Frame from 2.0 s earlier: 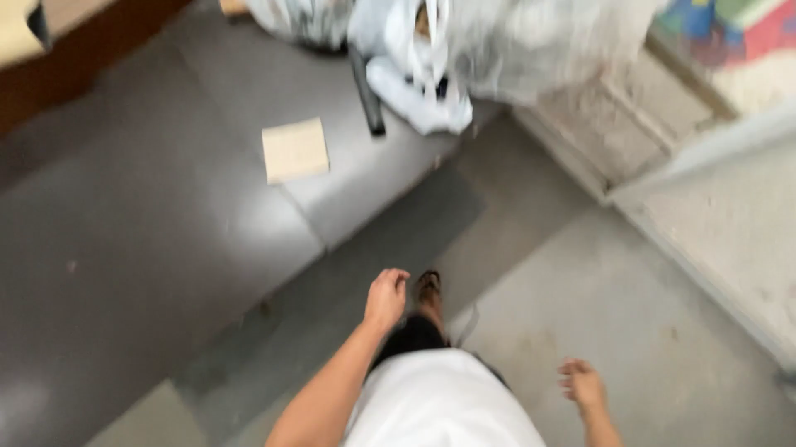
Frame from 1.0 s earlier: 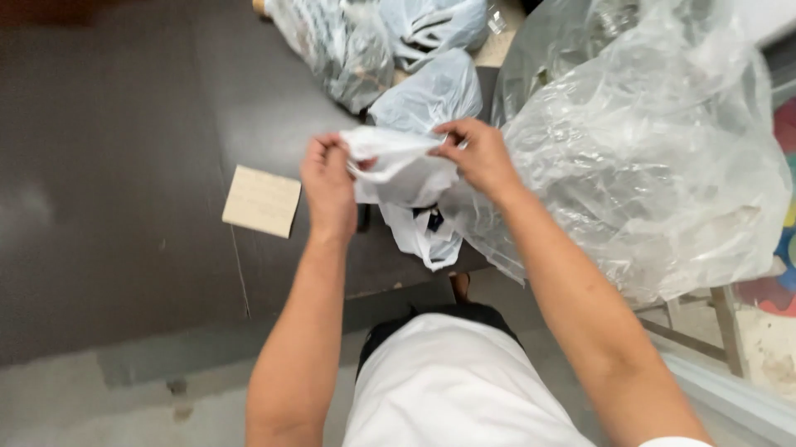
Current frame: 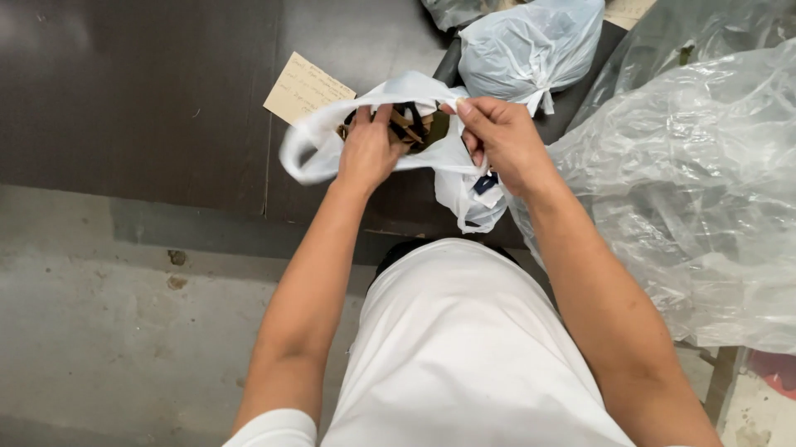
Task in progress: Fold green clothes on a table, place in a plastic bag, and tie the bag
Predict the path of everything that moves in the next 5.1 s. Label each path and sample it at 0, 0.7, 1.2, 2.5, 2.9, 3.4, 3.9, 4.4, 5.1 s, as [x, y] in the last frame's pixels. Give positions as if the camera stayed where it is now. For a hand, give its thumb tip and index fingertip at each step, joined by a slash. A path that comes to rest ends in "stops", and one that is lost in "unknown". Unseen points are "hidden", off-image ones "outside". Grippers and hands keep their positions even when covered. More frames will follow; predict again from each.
small white plastic bag: [379, 124] [360, 124] [383, 135] [372, 154] [378, 145] [371, 141] [337, 128] [348, 126] [401, 137]
olive green cloth bundle with black band: [425, 127] [392, 135] [407, 126] [346, 156] [337, 149] [381, 152] [432, 149] [446, 156] [492, 174]
white, tan and black fabric scraps: [398, 124] [342, 111] hidden [324, 131] [320, 120] [335, 126] [334, 134] [337, 128] [363, 143]
left hand: [399, 146]/[395, 124] [331, 120]/[329, 132] [402, 140]/[391, 117] [296, 132]/[297, 133] [306, 132]/[306, 132] [316, 144]/[309, 149] [333, 154]/[334, 133] [374, 145]/[360, 134] [375, 179]/[394, 169]
right hand: [456, 104]/[446, 115] [456, 111]/[447, 123] [459, 112]/[449, 111] [418, 165]/[427, 133] [422, 160]/[418, 149] [411, 153]/[417, 148] [467, 164]/[457, 142] [480, 158]/[469, 139] [513, 142]/[491, 136]

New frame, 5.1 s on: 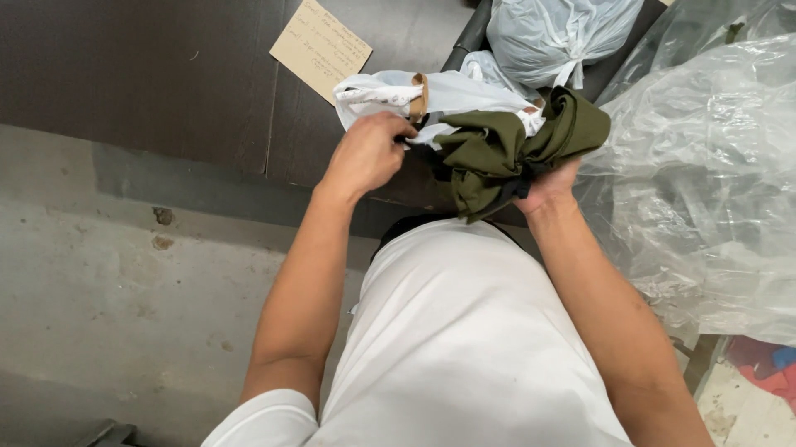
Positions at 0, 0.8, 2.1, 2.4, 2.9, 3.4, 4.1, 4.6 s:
small white plastic bag: [423, 99] [432, 108] [469, 110] [444, 115] [439, 125] [445, 113] [423, 128] [424, 150]
olive green cloth bundle with black band: [516, 147] [520, 153] [382, 95] [271, 71] [343, 118] [419, 126] [433, 149] hidden
white, tan and black fabric scraps: [392, 97] [388, 106] [406, 67] [307, 25] [385, 60] [387, 96] [391, 148] hidden
left hand: [395, 140]/[417, 131] [371, 108]/[376, 99] [376, 107]/[358, 65] [289, 97]/[261, 52] [426, 128]/[438, 93] [401, 142]/[389, 117] [324, 169]/[319, 160] [420, 140]/[427, 115]
right hand: [542, 113]/[521, 105] [554, 111]/[538, 114] [525, 120]/[516, 109] [508, 116]/[501, 102] [493, 113]/[484, 92] [552, 105]/[550, 93] [525, 134]/[549, 135] [419, 186]/[410, 187]

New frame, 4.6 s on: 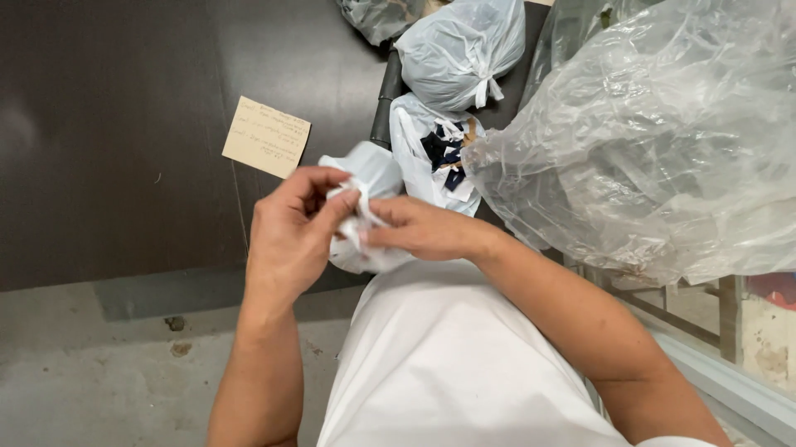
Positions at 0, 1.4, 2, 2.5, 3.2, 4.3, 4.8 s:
small white plastic bag: [367, 205] [334, 196] [330, 190] [330, 189] [290, 169] stops
white plastic bag of fabric scraps: [435, 151] [435, 151] [435, 151] [435, 151] [430, 153] [405, 182] [405, 184]
bunch of black, navy and white fabric scraps: [448, 151] [448, 151] [448, 151] [448, 151] [450, 167] [341, 196] [411, 188]
left hand: [354, 203]/[353, 179] [325, 212]/[330, 210] [326, 212]/[316, 189] [319, 210]/[311, 187] [415, 193]/[415, 165] [349, 199]/[340, 177] [401, 184]/[398, 171]
right hand: [370, 240]/[363, 243] [335, 207]/[342, 217] [331, 195]/[331, 204] [329, 203]/[329, 209] [443, 199]/[457, 166] [410, 148]/[414, 148] [436, 166]/[438, 159]

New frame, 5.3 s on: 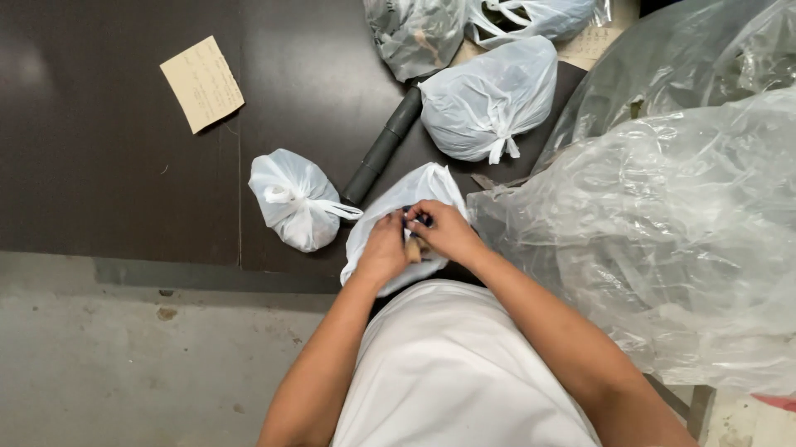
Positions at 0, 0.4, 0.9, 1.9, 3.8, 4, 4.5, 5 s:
white plastic bag of fabric scraps: [404, 223] [412, 228] [403, 241] [403, 241] hidden hidden hidden hidden
translucent plastic bag with green lettering: [414, 34] [414, 34] [345, 24] [518, 216] [486, 232] [497, 231] [490, 250] [455, 256]
white plastic bag with cardboard tag: hidden hidden hidden hidden hidden [458, 214] [425, 251] [426, 199]
left hand: [426, 253]/[410, 209] [429, 90]/[408, 62] [331, 85]/[319, 89] [403, 160]/[407, 157] [453, 179]/[454, 183] [458, 201]/[462, 206] [393, 248]/[415, 238] [383, 157]/[395, 155]
right hand: [407, 227]/[408, 214] [429, 228]/[415, 216] [454, 159]/[450, 147] [657, 229]/[674, 188] [511, 335]/[517, 291] [535, 285]/[553, 249] [525, 292]/[504, 233] [518, 231]/[521, 206]

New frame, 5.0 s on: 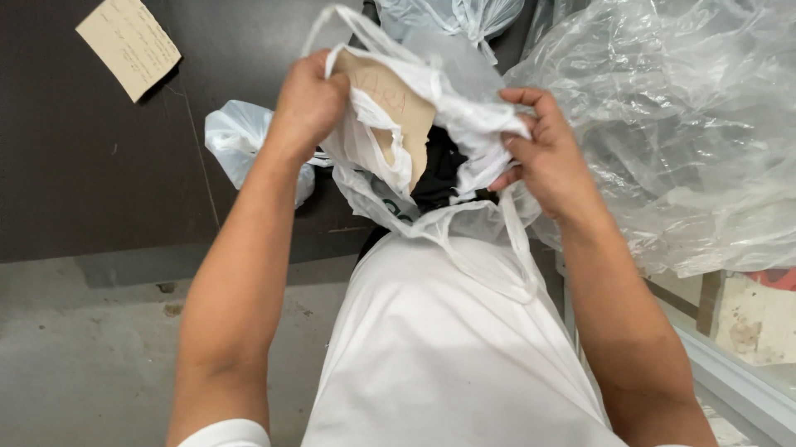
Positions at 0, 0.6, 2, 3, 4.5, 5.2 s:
translucent plastic bag with green lettering: [442, 180] [446, 157] [442, 173] [450, 160] [462, 184] [444, 168]
white plastic bag with cardboard tag: [398, 118] [391, 136] [356, 123] [381, 143] hidden [375, 157]
olive green cloth bundle with tan strip: hidden hidden hidden [501, 170] [416, 131] [489, 177]
left hand: [341, 77]/[355, 74] [429, 188]/[437, 149] [339, 172]/[355, 159] [418, 185]/[405, 180] [389, 139]/[381, 105] [455, 200]/[483, 169]
right hand: [505, 136]/[504, 106] [502, 141]/[511, 123] [464, 202]/[462, 184] [518, 185]/[511, 154] [489, 205]/[528, 182] [550, 197]/[575, 161]

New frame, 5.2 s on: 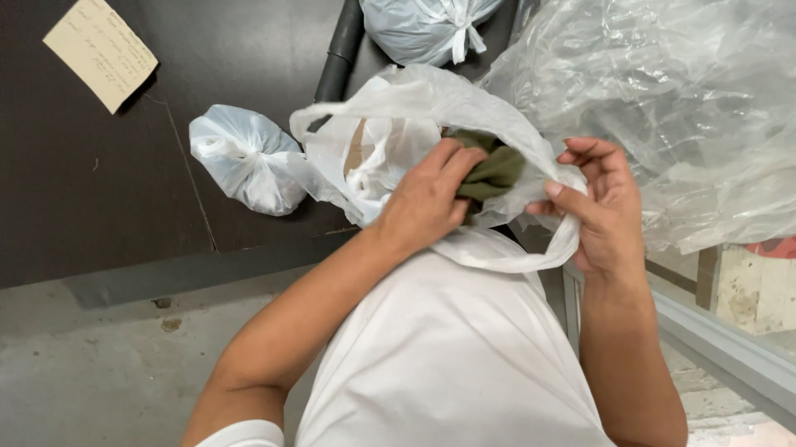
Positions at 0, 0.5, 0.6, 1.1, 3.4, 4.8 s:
small white plastic bag: [249, 159] [249, 159] [249, 159] [249, 159] [249, 159] [210, 207]
white plastic bag of fabric scraps: hidden hidden hidden hidden [369, 160] [277, 187]
translucent plastic bag with green lettering: [442, 161] [442, 158] [443, 157] [483, 159] [245, 55] [245, 55]
white plastic bag with cardboard tag: [371, 155] [370, 162] [371, 150] [401, 162] hidden hidden
olive green cloth bundle with tan strip: [488, 168] [472, 189] [480, 194] [483, 170] hidden [166, 10]
left hand: [455, 194]/[481, 160] [463, 192]/[463, 174] [460, 170]/[459, 141] [383, 147]/[423, 59] [373, 211]/[367, 186] [230, 230]/[223, 225]
right hand: [552, 183]/[575, 146] [562, 207]/[579, 152] [571, 209]/[587, 152] [603, 234]/[634, 173] outside [329, 195]/[346, 195]

